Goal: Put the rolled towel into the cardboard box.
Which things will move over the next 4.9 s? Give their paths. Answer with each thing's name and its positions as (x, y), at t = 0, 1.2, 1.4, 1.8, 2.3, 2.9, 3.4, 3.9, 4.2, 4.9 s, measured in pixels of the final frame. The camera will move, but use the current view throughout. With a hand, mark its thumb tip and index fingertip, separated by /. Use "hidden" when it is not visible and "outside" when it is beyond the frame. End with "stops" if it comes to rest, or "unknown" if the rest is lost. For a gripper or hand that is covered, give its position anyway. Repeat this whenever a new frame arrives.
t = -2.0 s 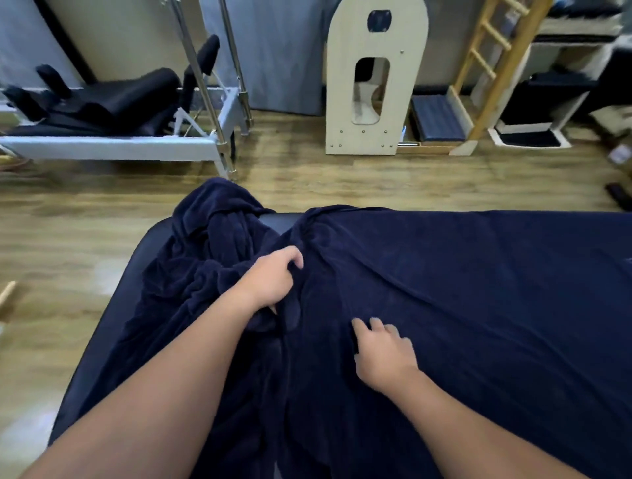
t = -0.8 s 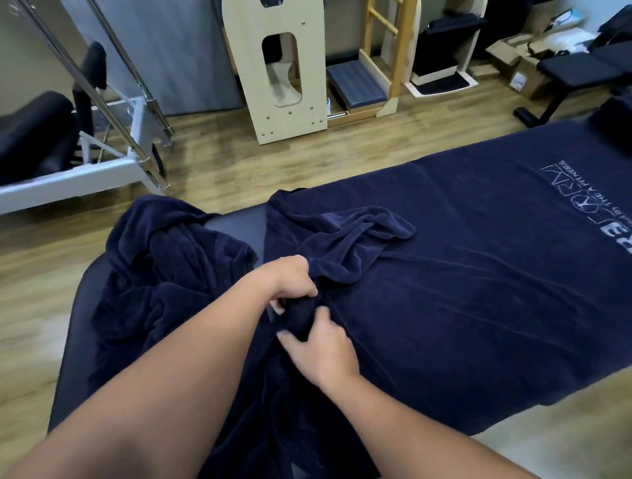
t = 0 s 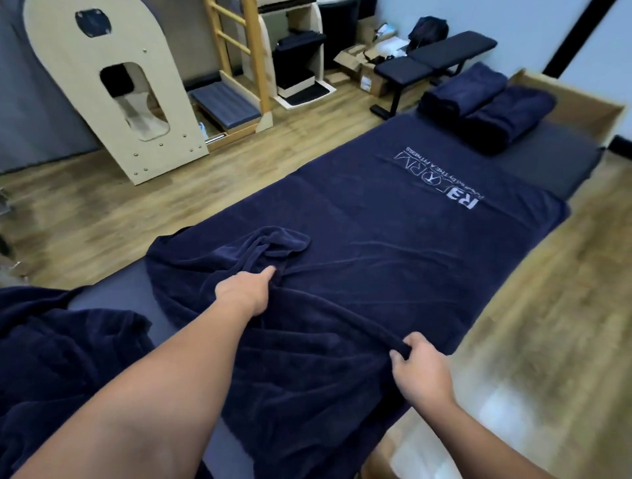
navy towel with white logo: (355, 267) (403, 247) (421, 233) (437, 213) (453, 190) (462, 186) (448, 171) (457, 165) (456, 169) (431, 191)
left hand: (254, 291)/(276, 266) (337, 175)/(335, 176) (360, 162)/(361, 155) (396, 116)/(402, 116) (422, 111)/(429, 112) (461, 134)/(456, 133) (512, 194)/(484, 157) (512, 196)/(485, 158) (512, 196)/(485, 157) (436, 178)/(403, 149)
right hand: (396, 351)/(402, 355) (488, 277)/(494, 289) (512, 253)/(516, 265) (523, 213)/(529, 222) (534, 188)/(539, 194) (534, 188)/(540, 185) (562, 204)/(564, 204) (563, 208)/(572, 200) (576, 206)/(576, 205) (479, 170)/(470, 166)

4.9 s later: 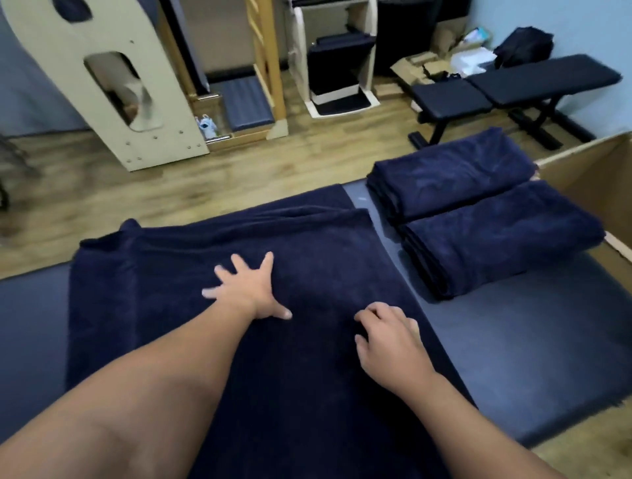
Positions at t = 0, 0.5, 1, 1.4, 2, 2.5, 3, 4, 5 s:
navy towel with white logo: (276, 336) (241, 309) (236, 305) (238, 307) (233, 299) (233, 285) (229, 281) (233, 284) (249, 287)
left hand: (293, 317)/(272, 252) (290, 313)/(265, 251) (290, 314)/(265, 252) (291, 316)/(264, 252) (289, 316)/(263, 251) (236, 225)/(223, 230) (203, 218)/(204, 204) (254, 290)/(243, 220) (253, 290)/(237, 229)
right hand: (358, 333)/(355, 316) (316, 194)/(316, 194) (325, 180)/(322, 173) (308, 195)/(304, 192) (285, 204)/(288, 192) (271, 262)/(268, 217) (276, 265)/(270, 220) (270, 259)/(268, 219) (234, 239)/(230, 229)

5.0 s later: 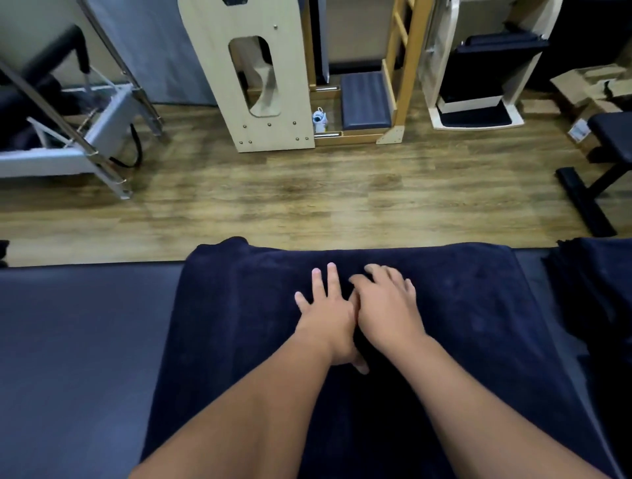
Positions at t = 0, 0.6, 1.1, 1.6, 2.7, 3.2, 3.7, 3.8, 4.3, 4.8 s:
navy towel with white logo: (360, 365) (323, 380) (340, 381) (322, 382) (311, 383) (306, 376) (308, 382) (306, 395) (333, 452) (324, 475)
left hand: (366, 371)/(358, 279) (190, 296)/(175, 301) (228, 298)/(216, 309) (166, 279)/(164, 294) (115, 314)/(110, 317) (160, 270)/(155, 273) (141, 301)/(132, 309) (146, 350)/(128, 367) outside outside
right hand: (356, 295)/(351, 278) (262, 348)/(266, 275) (264, 349)/(266, 275) (262, 349)/(267, 276) (259, 352)/(266, 278) (261, 349)/(266, 276) (261, 348)/(267, 276) (260, 350)/(266, 276) outside/(222, 418) outside/(217, 416)

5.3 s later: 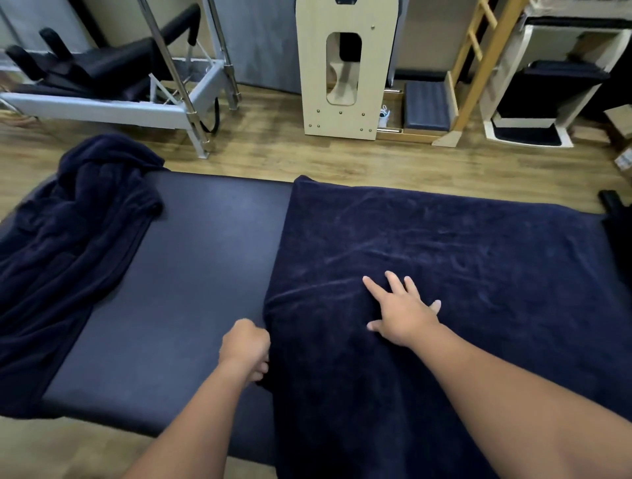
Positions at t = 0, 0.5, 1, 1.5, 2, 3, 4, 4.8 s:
navy towel with white logo: (449, 311) (455, 344) (450, 349) (447, 362) (444, 366) (459, 364) (434, 279) (439, 272)
left hand: (253, 346)/(262, 344) (291, 396)/(299, 396) (275, 412)/(259, 434) (262, 440)/(259, 434) (233, 456)/(208, 468) outside/(340, 463) (377, 325)/(370, 283) (355, 263)/(362, 256)
right hand: (370, 323)/(366, 275) (329, 404)/(334, 350) (335, 409)/(336, 349) (332, 461)/(333, 374) outside/(423, 422) outside (526, 343)/(526, 305) (540, 282)/(541, 264)

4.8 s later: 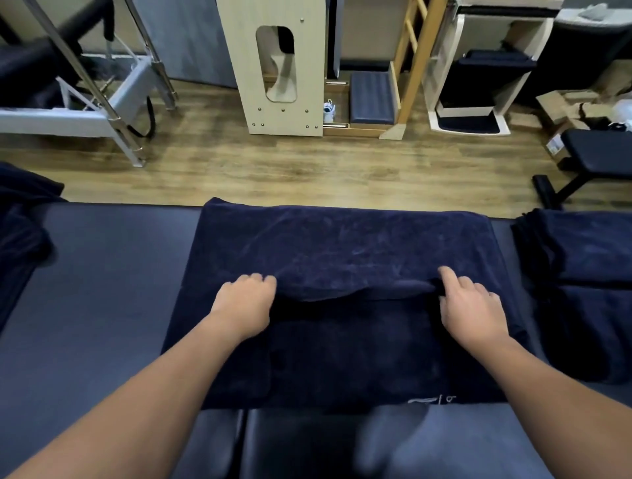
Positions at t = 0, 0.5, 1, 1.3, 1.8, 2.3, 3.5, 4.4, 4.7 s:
navy towel with white logo: (346, 301) (354, 291) (349, 270) (353, 271) (358, 280) (361, 329) (360, 374) (260, 378) (255, 384)
left hand: (255, 303)/(264, 294) (247, 237)/(260, 237) (309, 260)/(310, 246) (316, 326)/(309, 299) (296, 342)/(304, 334) (291, 408)/(303, 400) (158, 462)/(155, 440) (146, 444)/(135, 462) (116, 449)/(113, 478)
right hand: (446, 301)/(447, 282) (445, 270)/(445, 263) (401, 259)/(407, 237) (405, 318)/(403, 288) (441, 341)/(414, 317) (462, 407)/(427, 378) (301, 398)/(290, 362) (191, 271)/(195, 265) (186, 254)/(193, 260)

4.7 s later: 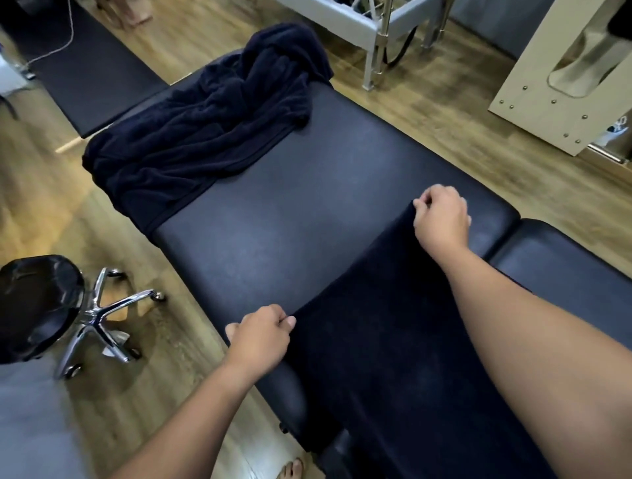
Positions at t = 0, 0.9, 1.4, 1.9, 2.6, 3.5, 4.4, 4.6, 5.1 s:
navy towel with white logo: (415, 365) (536, 433) (492, 406) (572, 444) (588, 449) outside outside outside outside
left hand: (285, 312)/(276, 333) (474, 371)/(486, 308) (546, 406)/(575, 367) outside outside outside outside outside outside
right hand: (422, 200)/(423, 209) (490, 353)/(513, 321) outside outside outside outside outside outside outside

